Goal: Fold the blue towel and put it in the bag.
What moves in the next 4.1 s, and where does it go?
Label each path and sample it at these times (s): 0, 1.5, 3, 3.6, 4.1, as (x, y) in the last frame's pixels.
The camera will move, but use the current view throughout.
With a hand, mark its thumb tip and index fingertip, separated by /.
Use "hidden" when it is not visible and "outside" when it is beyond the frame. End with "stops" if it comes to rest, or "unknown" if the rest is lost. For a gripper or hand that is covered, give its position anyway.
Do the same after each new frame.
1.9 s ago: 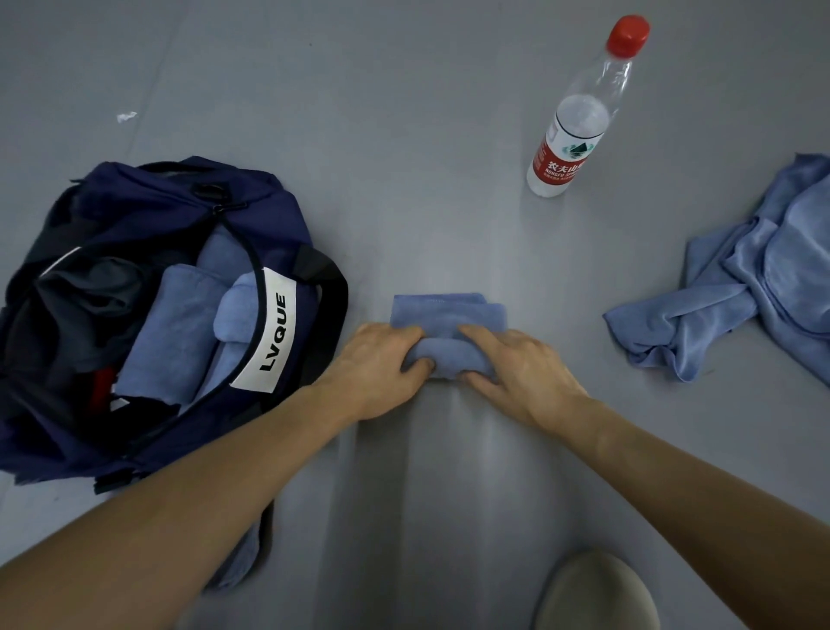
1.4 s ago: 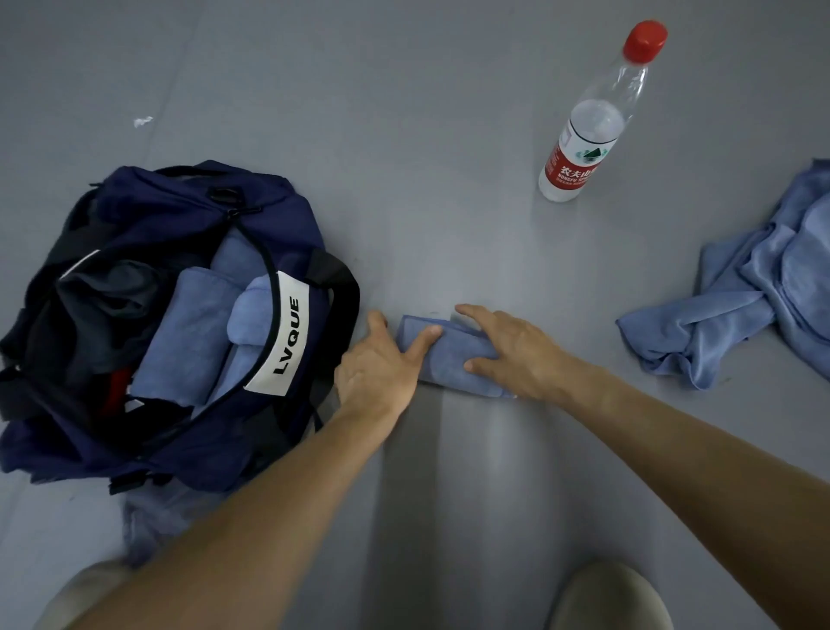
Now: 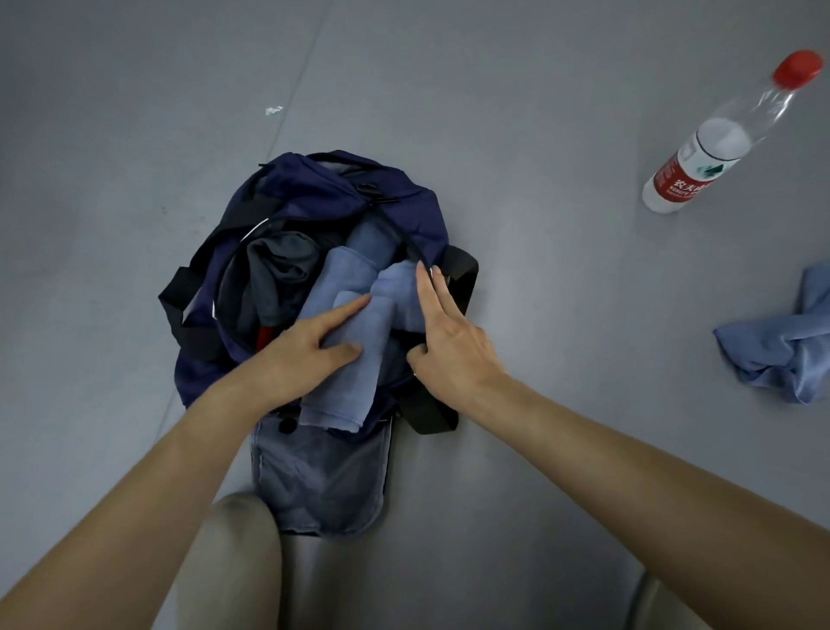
blue towel: (350, 361) (384, 340) (385, 363) stops
blue towel: (778, 351) (778, 351) (786, 336) (764, 242) (628, 453)
left hand: (363, 343)/(372, 291) (404, 356)/(397, 302) (633, 365)/(632, 331) (740, 352)/(728, 140) unknown
right hand: (423, 351)/(424, 263) (414, 354)/(427, 263) (784, 357)/(784, 369) outside unknown

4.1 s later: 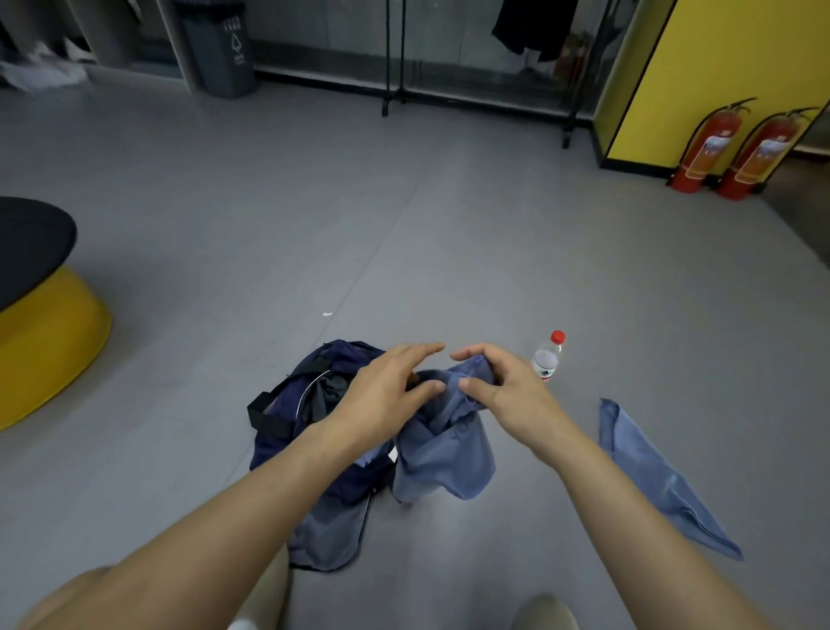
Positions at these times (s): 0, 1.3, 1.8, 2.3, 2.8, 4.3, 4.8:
blue towel: (444, 435) (445, 413) (443, 419) (445, 419) (450, 424) (500, 343) (520, 292)
left hand: (442, 382)/(447, 345) (452, 335)/(460, 340) (458, 335)/(461, 338) (450, 339)/(456, 344) (456, 349)/(464, 347) (431, 267)/(437, 271) (443, 275)/(453, 268)
right hand: (464, 383)/(453, 361) (457, 352)/(457, 353) (467, 353)/(454, 340) (471, 356)/(468, 356) (472, 350)/(461, 354) (584, 286)/(571, 289) (617, 314)/(607, 298)

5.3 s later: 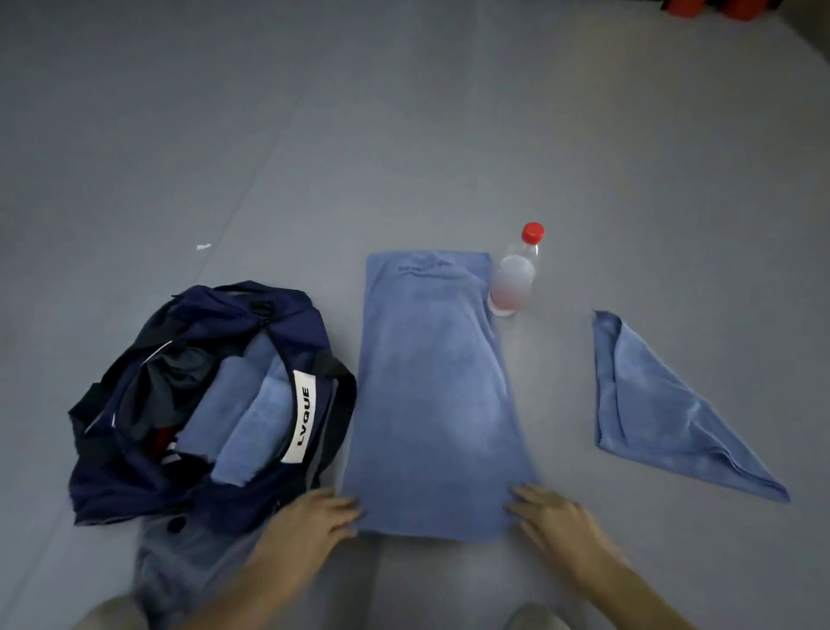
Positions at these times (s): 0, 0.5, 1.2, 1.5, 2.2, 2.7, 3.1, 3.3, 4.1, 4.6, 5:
blue towel: (434, 396) (425, 428) (422, 423) (425, 435) (428, 449) (427, 430) (426, 464) (431, 488) (442, 458) (445, 441) (445, 439)
left hand: (351, 538)/(358, 536) (370, 584)/(372, 537) (392, 394)/(388, 340) (395, 377)/(389, 339) (376, 324)/(371, 322) (370, 273)/(364, 272) (346, 402)/(347, 394) (341, 535)/(344, 525) (421, 420)/(416, 383) (397, 488)/(400, 442) (396, 363)/(406, 344)
right hand: (512, 500)/(507, 524) (494, 530)/(493, 499) (446, 387)/(462, 358) (461, 389)/(465, 368) (481, 340)/(485, 317) (506, 299)/(505, 301) (534, 416)/(538, 427) (531, 556)/(532, 555) (470, 456)/(483, 417) (484, 518)/(485, 473) (502, 381)/(500, 358)

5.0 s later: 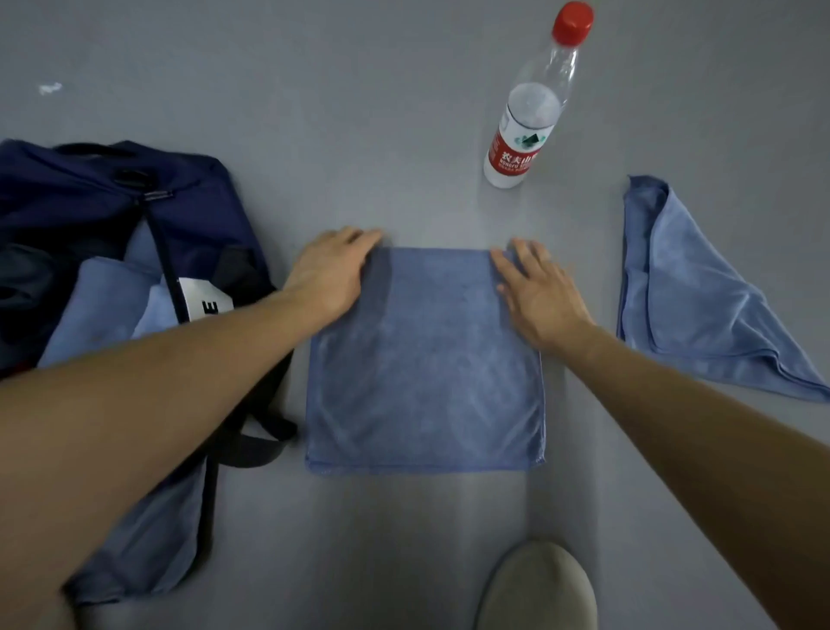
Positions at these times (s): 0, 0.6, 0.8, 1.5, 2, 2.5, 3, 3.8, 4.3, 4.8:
blue towel: (428, 359) (421, 347) (422, 375) (424, 383) (424, 378) (420, 373) (421, 368) (411, 343) (410, 333) (409, 329)
left hand: (358, 263)/(371, 235) (339, 265)/(336, 263) (315, 379)/(318, 375) (385, 358)/(372, 316) (364, 317)/(366, 309) (326, 383)/(331, 361) (407, 341)/(375, 289) (397, 345)/(411, 346) (409, 359)/(407, 342) (404, 399)/(406, 337)
right hand: (503, 281)/(500, 250) (553, 285)/(542, 280) (540, 407)/(530, 402) (467, 406)/(463, 355) (529, 349)/(522, 335) (509, 430)/(506, 426) (466, 432)/(449, 392) (424, 412)/(436, 421) (426, 416)/(418, 364) (422, 401)/(418, 343)

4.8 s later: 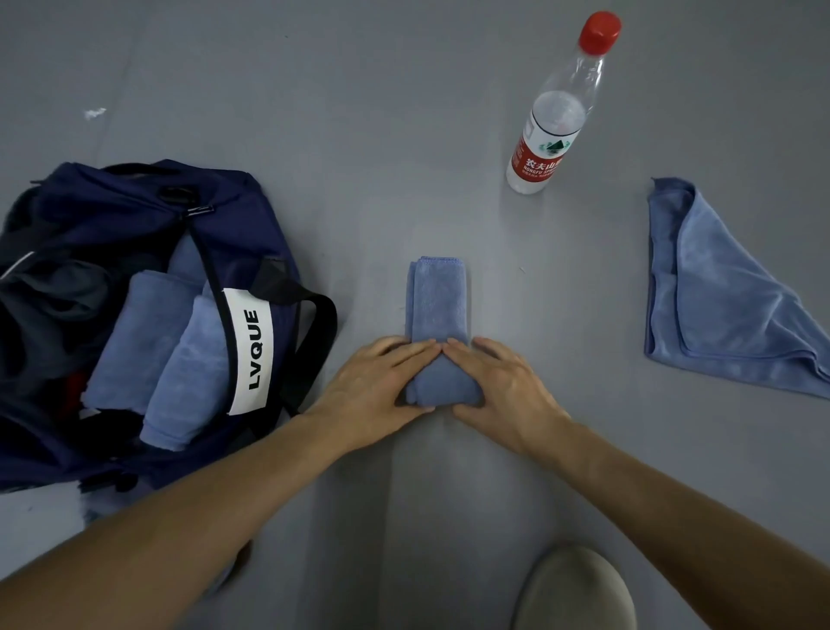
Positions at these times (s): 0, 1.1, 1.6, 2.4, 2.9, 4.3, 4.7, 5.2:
blue towel: (438, 333) (439, 304) (151, 221) (210, 255) (240, 271) (201, 243) (183, 246) (183, 246)
blue towel: (721, 299) (721, 299) (721, 299) (721, 299) (721, 299) (721, 299) (721, 299) (695, 307)
left hand: (435, 402)/(435, 341) (414, 314)/(394, 291) (85, 211)/(72, 192) (161, 244)/(127, 226) (197, 270)/(174, 231) (181, 252)/(126, 198) (577, 363)/(553, 310) (508, 383)/(509, 366)
right hand: (453, 404)/(446, 347) (434, 333)/(440, 309) (162, 270)/(202, 257) (254, 305)/(236, 241) (246, 278)/(242, 216) (281, 295)/(294, 222) (667, 338)/(705, 295) (710, 344)/(706, 341)

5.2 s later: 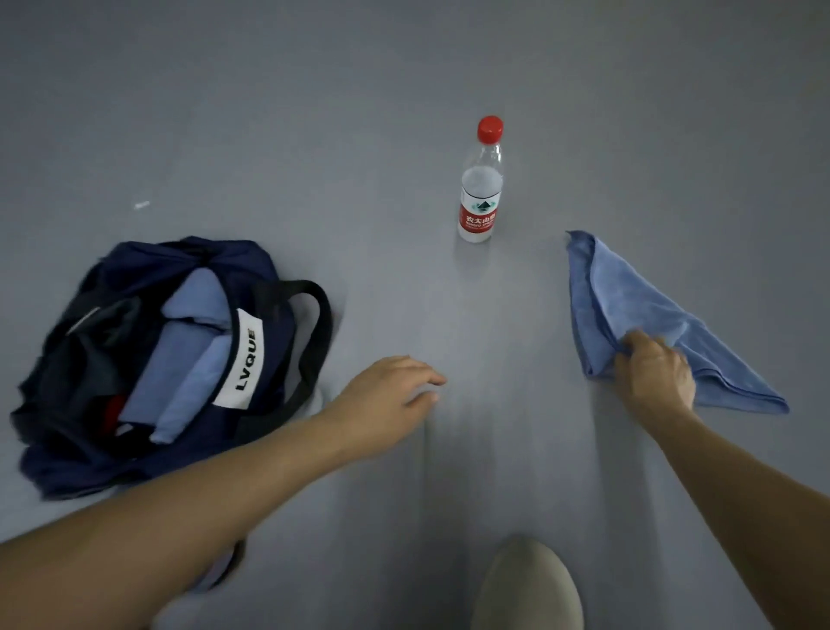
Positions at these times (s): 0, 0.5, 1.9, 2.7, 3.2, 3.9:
blue towel: (648, 331) (359, 322) (360, 467) (342, 322) (319, 348) (313, 370)
left hand: (434, 390)/(440, 378) (16, 370)/(77, 302) (142, 478)/(183, 460) outside outside outside
right hand: (628, 357)/(626, 355) (321, 313)/(359, 309) (352, 578)/(355, 578) outside (18, 260)/(53, 289) (181, 159)/(163, 190)

